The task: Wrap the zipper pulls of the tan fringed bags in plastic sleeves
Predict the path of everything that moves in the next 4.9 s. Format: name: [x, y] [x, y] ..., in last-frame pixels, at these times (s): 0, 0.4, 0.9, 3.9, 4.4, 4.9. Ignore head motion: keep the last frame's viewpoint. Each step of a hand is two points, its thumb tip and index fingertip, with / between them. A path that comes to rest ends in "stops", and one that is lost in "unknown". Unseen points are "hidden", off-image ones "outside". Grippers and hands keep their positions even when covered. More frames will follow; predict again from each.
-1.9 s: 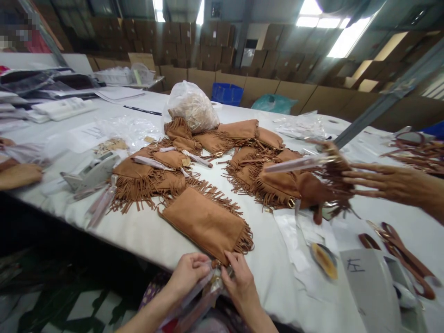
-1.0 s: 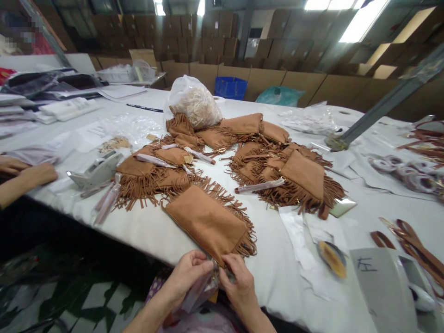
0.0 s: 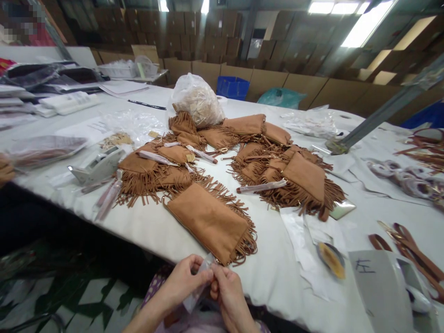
small translucent plastic sleeve: [199, 283] [204, 270] [209, 266] [216, 266] [212, 264] [209, 265]
left hand: [213, 269]/[209, 267] [207, 263]/[205, 281] [208, 270]/[212, 267] [214, 267]/[208, 276] [212, 267]/[211, 276] [206, 271]/[212, 277]

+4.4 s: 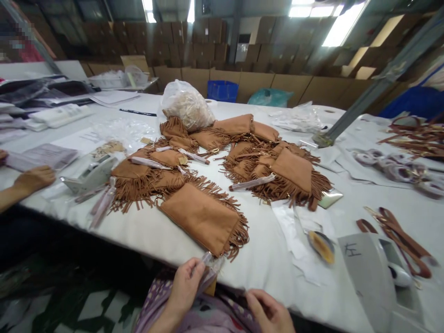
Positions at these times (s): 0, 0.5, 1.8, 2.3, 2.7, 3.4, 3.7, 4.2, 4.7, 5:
small translucent plastic sleeve: [205, 259] [208, 261] [210, 261] [209, 259] [207, 257] [208, 255] [206, 256] [211, 260] [208, 255] [189, 222]
left hand: [205, 261]/[205, 272] [200, 267]/[206, 272] [199, 253]/[199, 267] [198, 263]/[202, 272] [198, 255]/[196, 254] [197, 259]/[202, 253] [197, 270]/[205, 257] [209, 251]/[208, 258] [208, 216]/[206, 221] [192, 205]/[192, 205]
right hand: [248, 294]/[245, 299] [200, 258]/[202, 272] [205, 261]/[209, 262] [203, 258]/[212, 257] [200, 258]/[211, 256] [202, 254]/[211, 255] [203, 253]/[212, 253] [214, 250]/[218, 249] [257, 254]/[257, 250] [259, 257]/[259, 252]

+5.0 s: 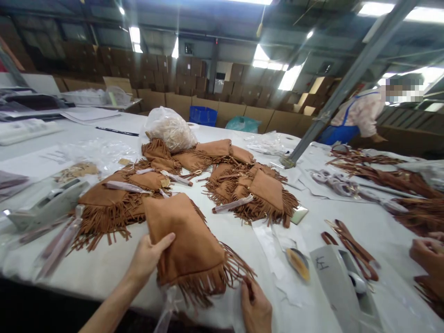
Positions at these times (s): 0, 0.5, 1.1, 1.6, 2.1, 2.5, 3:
tan fringed bag: [183, 240] [132, 172] stops
tan fringed bag: [267, 190] [267, 190] [268, 187] [255, 180] [222, 243] stops
small translucent plastic sleeve: [169, 252] [135, 192] stops
left hand: [174, 235]/[173, 233] [174, 184]/[170, 179] [249, 204]/[245, 204] [232, 202]/[230, 202] [201, 294]/[192, 314] [197, 295]/[194, 308] [198, 294]/[199, 313]
right hand: [243, 284]/[242, 278] [251, 271]/[249, 269] unknown

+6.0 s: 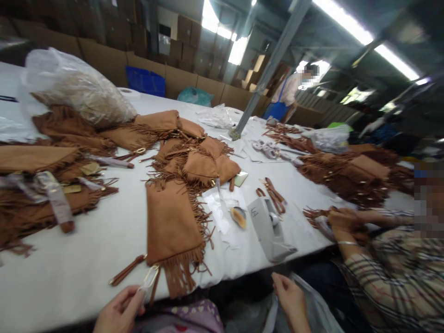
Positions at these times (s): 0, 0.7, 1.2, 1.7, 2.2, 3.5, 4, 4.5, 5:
tan fringed bag: [172, 222] [172, 216] [169, 216] [169, 217] [168, 218] [173, 221] [176, 224] [143, 239] [147, 225]
left hand: [149, 288]/[147, 294] [143, 291]/[149, 293] [139, 282]/[140, 273] [139, 274]/[140, 282] [139, 277]/[140, 281] [141, 262]/[147, 251] [158, 254]/[162, 254] [173, 269]/[170, 279] [175, 257]/[176, 267]
right hand: [275, 271]/[272, 276] [146, 279]/[155, 295] [143, 275]/[153, 289] [162, 271]/[166, 272] [143, 278]/[158, 257] [153, 251]/[148, 253] [179, 246]/[179, 239] [185, 238]/[181, 231] [175, 249]/[172, 256]

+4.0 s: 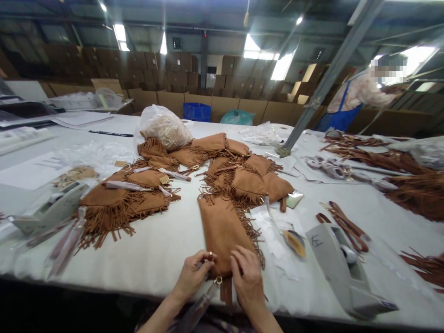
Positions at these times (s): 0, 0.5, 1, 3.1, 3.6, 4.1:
tan fringed bag: [226, 236] [199, 243] [204, 232] hidden [203, 235] [200, 231]
small translucent plastic sleeve: hidden hidden hidden hidden [286, 222] [235, 246]
left hand: [212, 260]/[215, 262] [226, 278]/[223, 288] [227, 266]/[227, 278] unknown
right hand: [230, 258]/[229, 252] [235, 253]/[230, 245] [227, 260]/[224, 265] unknown

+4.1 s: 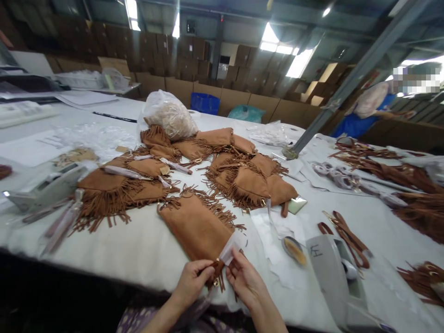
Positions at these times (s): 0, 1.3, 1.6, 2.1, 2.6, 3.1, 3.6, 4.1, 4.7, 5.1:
small translucent plastic sleeve: [232, 248] [215, 257] [216, 259] [181, 317] [178, 313] [185, 304] [179, 311] [183, 313] [185, 307] [193, 288]
left hand: [213, 267]/[215, 277] [211, 273]/[212, 257] [204, 279]/[206, 257] [197, 270]/[202, 280] [199, 278]/[195, 286] [199, 272]/[200, 284] [198, 275]/[198, 279] [200, 270]/[196, 261] [195, 278]/[191, 282] [196, 274]/[193, 292]
right hand: [232, 248]/[233, 249] [208, 267]/[208, 266] [209, 265]/[209, 266] [204, 293]/[194, 290] [214, 287]/[210, 272] [214, 290]/[203, 275] [212, 280]/[215, 267] [213, 285]/[210, 293] [201, 271]/[203, 291] [200, 270]/[199, 289]

